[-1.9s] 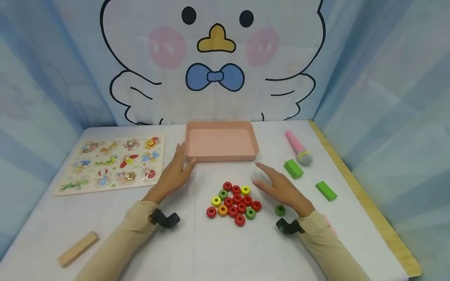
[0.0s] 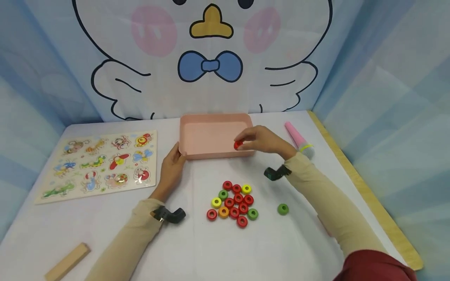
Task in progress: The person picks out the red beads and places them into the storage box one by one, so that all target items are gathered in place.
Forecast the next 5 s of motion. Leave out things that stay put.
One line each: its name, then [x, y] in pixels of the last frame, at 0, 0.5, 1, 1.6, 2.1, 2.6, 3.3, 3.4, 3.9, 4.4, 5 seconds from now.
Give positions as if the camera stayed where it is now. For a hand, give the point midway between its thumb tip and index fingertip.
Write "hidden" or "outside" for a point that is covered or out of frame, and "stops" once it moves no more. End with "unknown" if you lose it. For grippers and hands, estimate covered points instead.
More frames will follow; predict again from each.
red ring bead: [238, 145] [215, 129] [211, 131] stops
red ring bead: [227, 186] [227, 186] [227, 186] [227, 186] [225, 186] [229, 162] [233, 132] [232, 131] [230, 133] stops
right hand: [238, 145] [216, 128] [218, 127] [224, 175] [224, 187] unknown

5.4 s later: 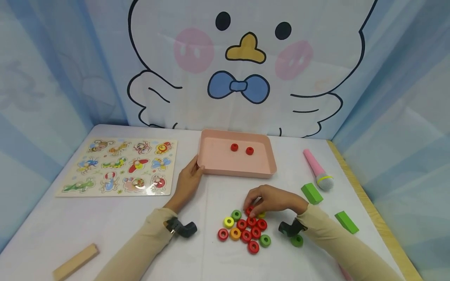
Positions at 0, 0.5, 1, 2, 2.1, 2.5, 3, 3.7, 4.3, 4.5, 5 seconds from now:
red ring bead: [250, 212] [250, 212] [250, 209] [224, 145] [219, 146] [214, 149] stops
right hand: [248, 213] [248, 212] [248, 210] [222, 145] [219, 145] [212, 149] [216, 143] [247, 208] [248, 223] [248, 223] [249, 217]

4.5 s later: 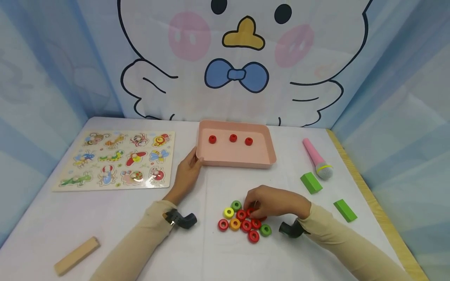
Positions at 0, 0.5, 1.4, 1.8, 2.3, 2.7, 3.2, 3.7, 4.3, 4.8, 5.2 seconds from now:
red ring bead: [250, 212] [251, 206] [234, 149] stops
red ring bead: [263, 218] [263, 218] [263, 218] [263, 218] [263, 218] [263, 218] [263, 218] [261, 215] [262, 215] [262, 215] [259, 190]
right hand: [248, 214] [249, 208] [232, 150] [231, 152] [233, 148] [240, 156] [261, 205] [261, 218] unknown

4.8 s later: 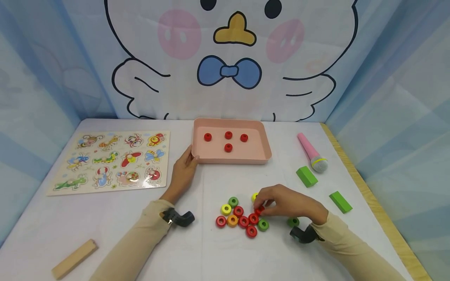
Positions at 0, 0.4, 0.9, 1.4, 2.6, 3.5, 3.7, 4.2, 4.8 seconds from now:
red ring bead: [259, 210] [255, 186] [225, 140] [218, 141] stops
right hand: [258, 212] [255, 186] [226, 140] [218, 140] [224, 144] [242, 208] [238, 211] stops

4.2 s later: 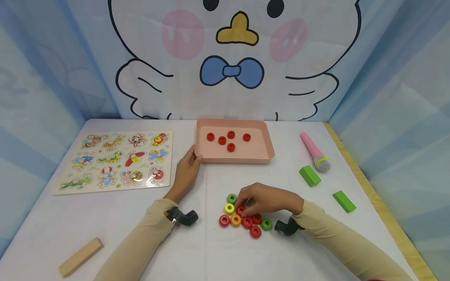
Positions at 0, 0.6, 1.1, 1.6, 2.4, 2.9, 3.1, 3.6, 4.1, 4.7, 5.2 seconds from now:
red ring bead: [240, 211] [241, 210] [241, 210] [246, 175] [247, 150] stops
right hand: [239, 212] [239, 213] [239, 213] [246, 177] [247, 150] [246, 149] [247, 148] [248, 150] [250, 167] [253, 215] [254, 219]

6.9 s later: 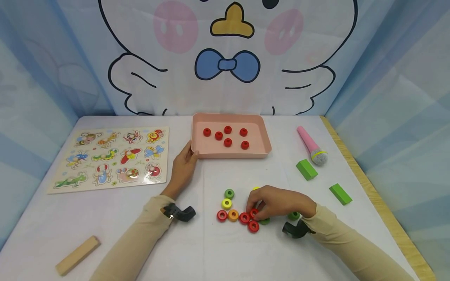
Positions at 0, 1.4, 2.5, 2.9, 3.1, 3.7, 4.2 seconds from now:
red ring bead: [254, 213] [201, 148] stops
right hand: [252, 216] [202, 149] [221, 210] [224, 220] [223, 221] [222, 222] [223, 213]

